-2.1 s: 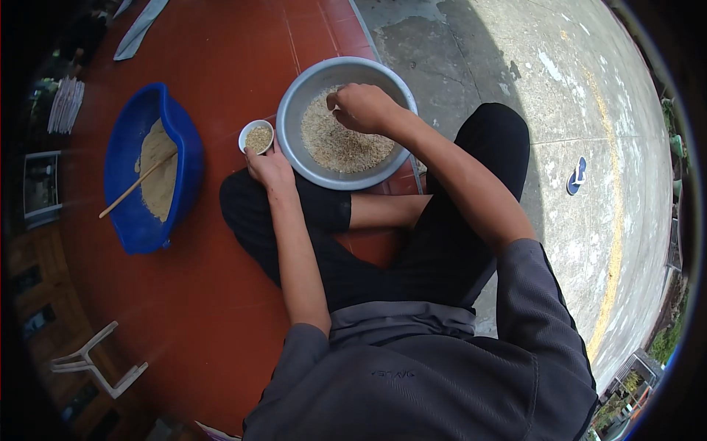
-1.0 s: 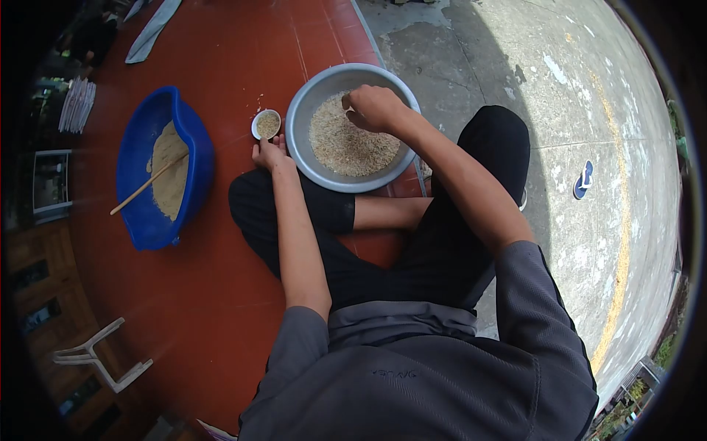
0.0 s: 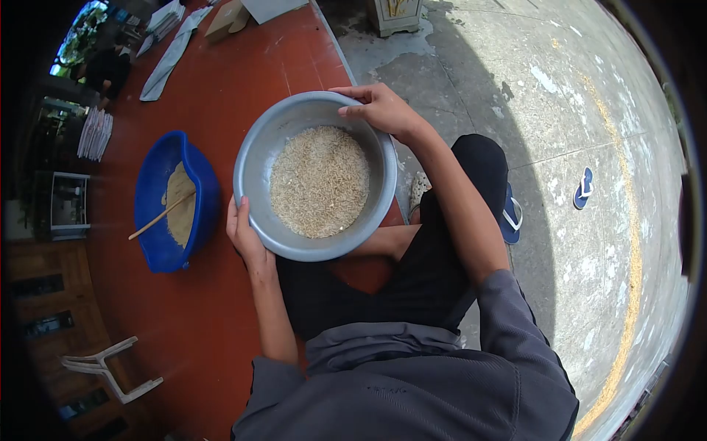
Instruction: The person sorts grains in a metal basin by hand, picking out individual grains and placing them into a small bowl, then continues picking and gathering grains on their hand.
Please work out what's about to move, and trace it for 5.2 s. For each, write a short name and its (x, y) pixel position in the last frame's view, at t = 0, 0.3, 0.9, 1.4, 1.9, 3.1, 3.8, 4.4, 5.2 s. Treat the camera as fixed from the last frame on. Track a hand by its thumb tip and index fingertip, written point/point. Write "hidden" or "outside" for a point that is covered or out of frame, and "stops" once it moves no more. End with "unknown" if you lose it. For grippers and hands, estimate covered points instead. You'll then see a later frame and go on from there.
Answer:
metal basin of grains: (315, 176) (326, 179) (333, 200) (336, 189) (333, 191) (339, 176) stops
left hand: (244, 196)/(249, 182) (261, 207)/(261, 191) (264, 246)/(264, 226) (265, 239)/(275, 223) (259, 234)/(267, 214) (287, 190)/(279, 178) (304, 186)/(298, 172) (304, 183)/(308, 174) (313, 179)/(317, 170)
right hand: (341, 108)/(331, 91) (346, 98)/(337, 89) (333, 109)/(326, 107) (338, 103)/(328, 100) (343, 101)/(330, 97) (376, 134)/(373, 125) (362, 181)/(346, 162) (362, 207)/(348, 193) (366, 205)/(358, 198)

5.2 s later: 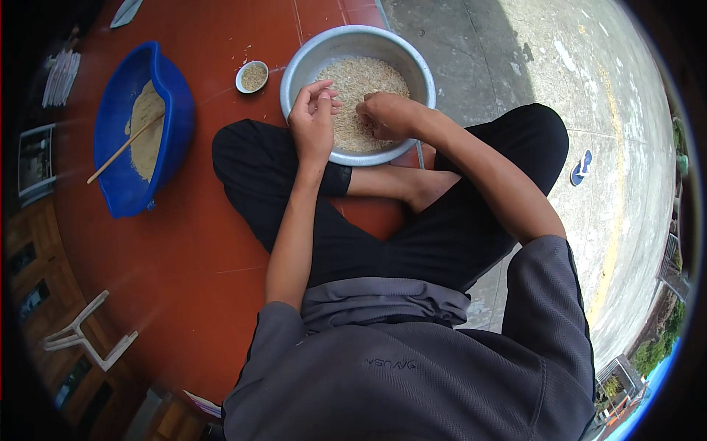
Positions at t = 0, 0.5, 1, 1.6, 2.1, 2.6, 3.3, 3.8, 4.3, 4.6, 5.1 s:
left hand: (326, 92)/(331, 82) (334, 92)/(342, 82) (318, 92)/(338, 88) (300, 88)/(318, 75) (283, 92)/(303, 75) (292, 88)/(313, 74) (291, 89)/(312, 75) (291, 89)/(313, 74) (293, 89)/(313, 76) (292, 90)/(312, 75) (287, 90)/(310, 75)
right hand: (381, 132)/(373, 122) (378, 129)/(373, 125) (342, 92)/(337, 86) (367, 130)/(353, 118) (348, 130)/(343, 117) (339, 84)/(336, 75) (372, 134)/(364, 124) (366, 127)/(361, 127) (328, 86)/(328, 77) (344, 83)/(343, 76) (357, 134)/(342, 126)

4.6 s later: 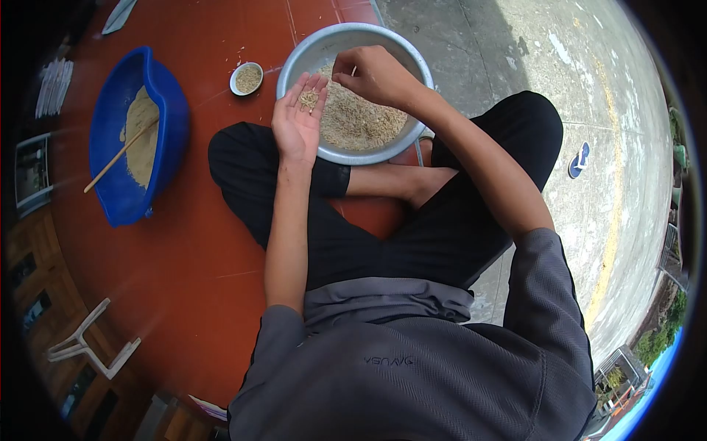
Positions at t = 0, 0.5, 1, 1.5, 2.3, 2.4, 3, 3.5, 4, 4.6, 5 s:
right hand: (340, 82)/(339, 76) (355, 134)/(339, 125) (391, 94)/(382, 95) (386, 109)/(383, 108) (385, 123)/(383, 117) (385, 122)/(382, 116) (339, 82)/(341, 75) (402, 78)/(393, 76) (394, 85)/(391, 82) (337, 80)/(333, 71) (386, 64)/(385, 60)

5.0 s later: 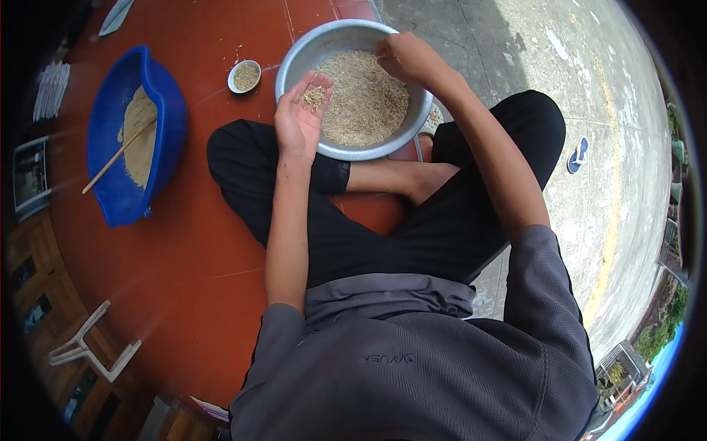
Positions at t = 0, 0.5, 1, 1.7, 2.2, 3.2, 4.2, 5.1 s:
small handful of picked grains: (314, 97) (313, 99) (313, 98) (313, 99) (314, 99) (312, 100) (236, 87) (231, 84)
left hand: (293, 87)/(314, 74) (292, 87)/(314, 73) (292, 87)/(314, 73) (292, 87)/(314, 73) (293, 87)/(315, 73) (296, 89)/(315, 75) (216, 82)/(231, 78) (209, 77)/(218, 72)
right hand: (384, 59)/(383, 55) (387, 108)/(367, 86) (382, 109)/(372, 103) (373, 126)/(361, 115) (371, 127)/(362, 120) (365, 81)/(366, 79) (370, 82)/(369, 81) (359, 91)/(358, 84)

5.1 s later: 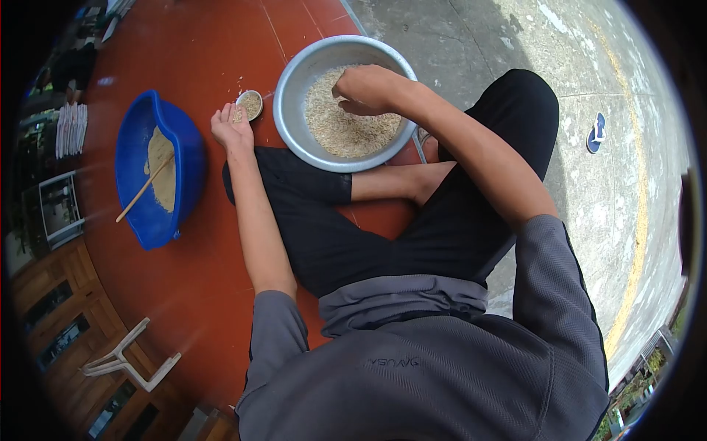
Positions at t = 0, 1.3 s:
left hand: (215, 112)/(224, 105) (254, 91)/(249, 89)

